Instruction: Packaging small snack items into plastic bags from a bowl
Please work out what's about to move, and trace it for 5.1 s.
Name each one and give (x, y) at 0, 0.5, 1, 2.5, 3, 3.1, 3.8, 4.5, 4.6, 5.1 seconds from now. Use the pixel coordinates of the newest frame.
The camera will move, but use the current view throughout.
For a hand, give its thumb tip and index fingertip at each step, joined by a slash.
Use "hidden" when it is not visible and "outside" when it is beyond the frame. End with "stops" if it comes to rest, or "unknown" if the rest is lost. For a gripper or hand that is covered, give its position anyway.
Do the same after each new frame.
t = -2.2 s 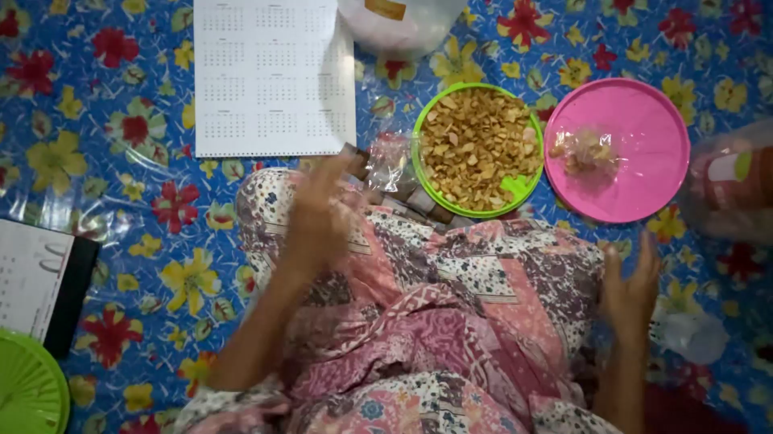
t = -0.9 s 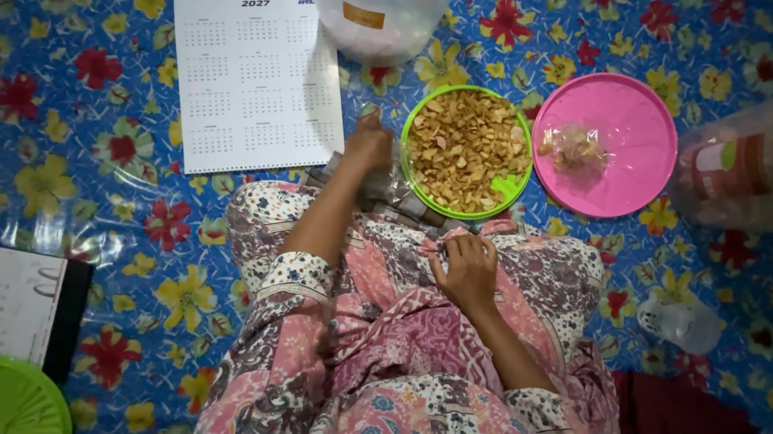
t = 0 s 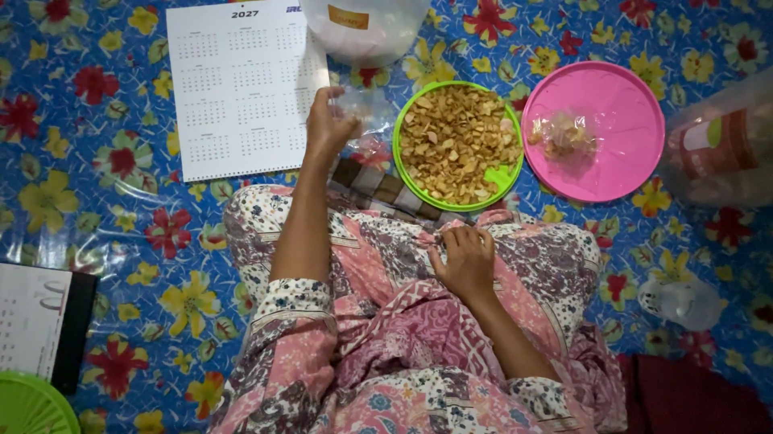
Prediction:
bunch of clear plastic bags: (365, 116) (372, 133) (377, 135) (407, 167) (407, 178) (406, 177) (427, 168) (427, 159) (427, 156) (430, 149)
left hand: (358, 120)/(342, 93) (370, 142)/(353, 105) (372, 150)/(365, 126) (413, 178)/(412, 146) (409, 160)/(414, 148) (403, 151)/(411, 146) (412, 166)/(420, 143) (421, 167)/(432, 172) (419, 168)/(431, 173) (411, 154)/(419, 140)
right hand: (432, 250)/(444, 239) (431, 247)/(444, 236) (431, 245)/(443, 234) (433, 167)/(440, 151) (426, 175)/(431, 172) (434, 171)/(438, 171) (457, 170)/(457, 169) (446, 158)/(447, 164) (443, 161)/(451, 166) (454, 169)/(456, 171)

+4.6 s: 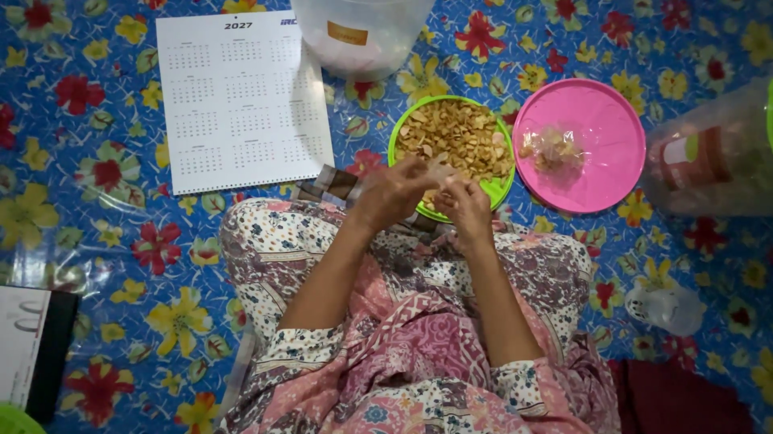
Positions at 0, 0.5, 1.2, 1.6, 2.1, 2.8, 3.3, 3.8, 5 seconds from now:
bunch of clear plastic bags: (432, 174) (435, 167) (362, 132) stops
small clear plastic bag: hidden hidden (474, 204) (464, 204) (461, 207) (459, 209) (456, 217) (453, 225) (460, 222)
left hand: (424, 186)/(436, 191) (415, 171)/(422, 157) (377, 152)/(346, 131) (387, 154)/(385, 148) (459, 207)/(458, 198) (451, 211)/(448, 209) (448, 216)/(441, 215) (446, 211)/(444, 206) (454, 226)/(461, 207)
right hand: (446, 178)/(453, 182) (457, 186)/(459, 188) (483, 212)/(486, 211) (481, 214)/(481, 207) (458, 212)/(459, 207) (451, 218)/(455, 214) (459, 222)/(459, 221) (459, 232)/(452, 229) (461, 226)/(455, 221)

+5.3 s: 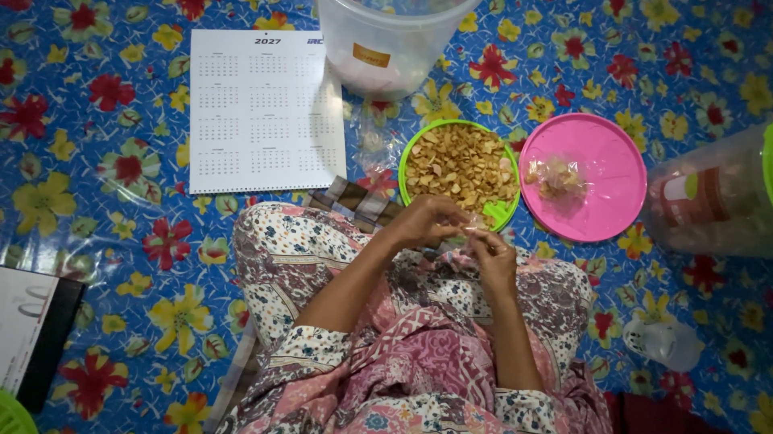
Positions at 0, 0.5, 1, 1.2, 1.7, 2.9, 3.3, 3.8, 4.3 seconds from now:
small clear plastic bag: (469, 231) (467, 235) (452, 215) (446, 203) (438, 187) (435, 173) stops
left hand: (458, 239)/(465, 226) (459, 235)/(463, 226) (449, 219)/(451, 212) (445, 208)/(446, 200) (432, 192)/(433, 184) (433, 174)/(429, 167) stops
right hand: (466, 240)/(462, 230) (466, 241)/(466, 228) (480, 262)/(483, 248) (541, 265)/(542, 255) (527, 278)/(542, 262) (503, 209)/(506, 199) (501, 185)/(509, 171) (493, 191)/(497, 181) (491, 194)/(499, 185)

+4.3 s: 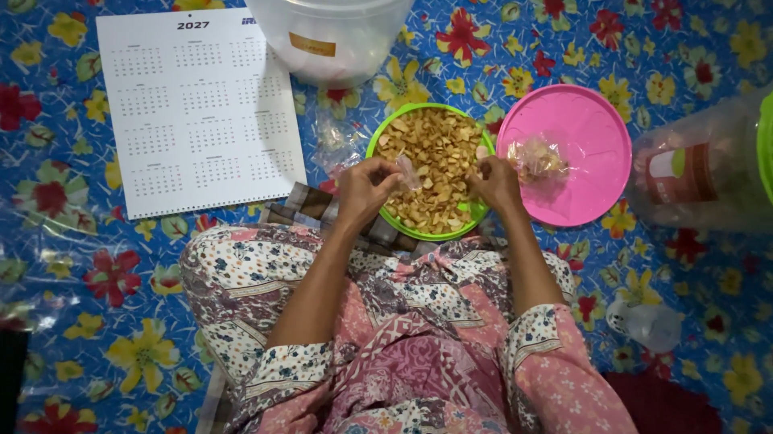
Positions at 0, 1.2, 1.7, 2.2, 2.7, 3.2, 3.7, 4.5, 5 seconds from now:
small clear plastic bag: (407, 172) (429, 193) (432, 201) (427, 190) (427, 189) (430, 192) (435, 203) (431, 203) (419, 183)
left hand: (404, 178)/(400, 170) (427, 198)/(423, 186) (427, 212)/(425, 192) (423, 199)/(418, 181) (427, 197)/(422, 177) (427, 204)/(427, 188) (428, 211)/(432, 190) (425, 212)/(427, 198) (415, 190)/(414, 179)
right hand: (468, 180)/(475, 169) (446, 184)/(459, 177) (444, 194)/(458, 187) (438, 200)/(445, 181) (428, 195)/(433, 184) (422, 201)/(429, 190) (440, 205)/(444, 199) (434, 217)/(432, 204) (466, 209)/(469, 198)

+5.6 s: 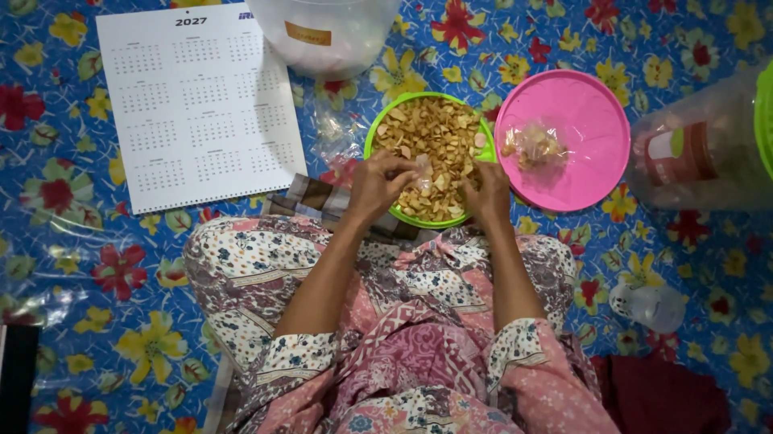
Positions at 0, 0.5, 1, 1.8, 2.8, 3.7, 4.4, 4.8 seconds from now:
small clear plastic bag: (423, 174) (422, 175) (421, 177) (426, 177) (433, 182) (428, 182) (429, 189) (428, 189)
left hand: (416, 177)/(417, 164) (416, 181)/(418, 171) (418, 184)/(418, 173) (417, 184)/(418, 168) (429, 195)/(429, 165) (431, 195)/(429, 162) (431, 193)/(430, 164) (431, 182)/(430, 171)
right hand: (462, 186)/(471, 165) (458, 190)/(468, 174) (466, 179)/(472, 166) (456, 184)/(468, 166) (439, 182)/(450, 165) (431, 185)/(441, 169) (428, 201)/(440, 179) (440, 193)/(444, 173)

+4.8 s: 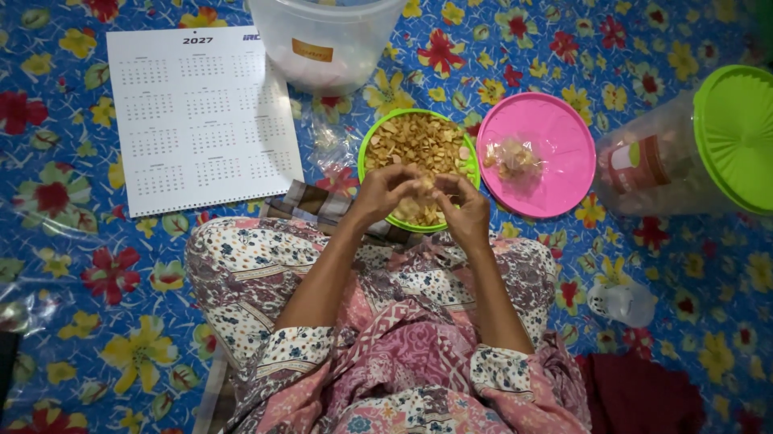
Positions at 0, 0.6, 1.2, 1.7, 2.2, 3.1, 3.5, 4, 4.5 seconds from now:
small clear plastic bag: (422, 190) (420, 194) (421, 196) (425, 196) (420, 203) (416, 198) (415, 199) (421, 200) (564, 205)
left hand: (424, 184)/(423, 175) (420, 188)/(417, 175) (417, 186)/(414, 185) (419, 193)/(417, 191) (417, 188)/(418, 191) (424, 187)/(420, 181) (422, 183)/(415, 184) (412, 173)/(414, 183) (396, 170)/(399, 165)
right hand: (432, 194)/(437, 175) (439, 194)/(436, 171) (438, 201)/(427, 182) (439, 200)/(443, 178) (431, 206)/(437, 184) (425, 194)/(426, 188) (426, 196)/(425, 192) (435, 207)/(436, 200) (551, 196)/(563, 192)

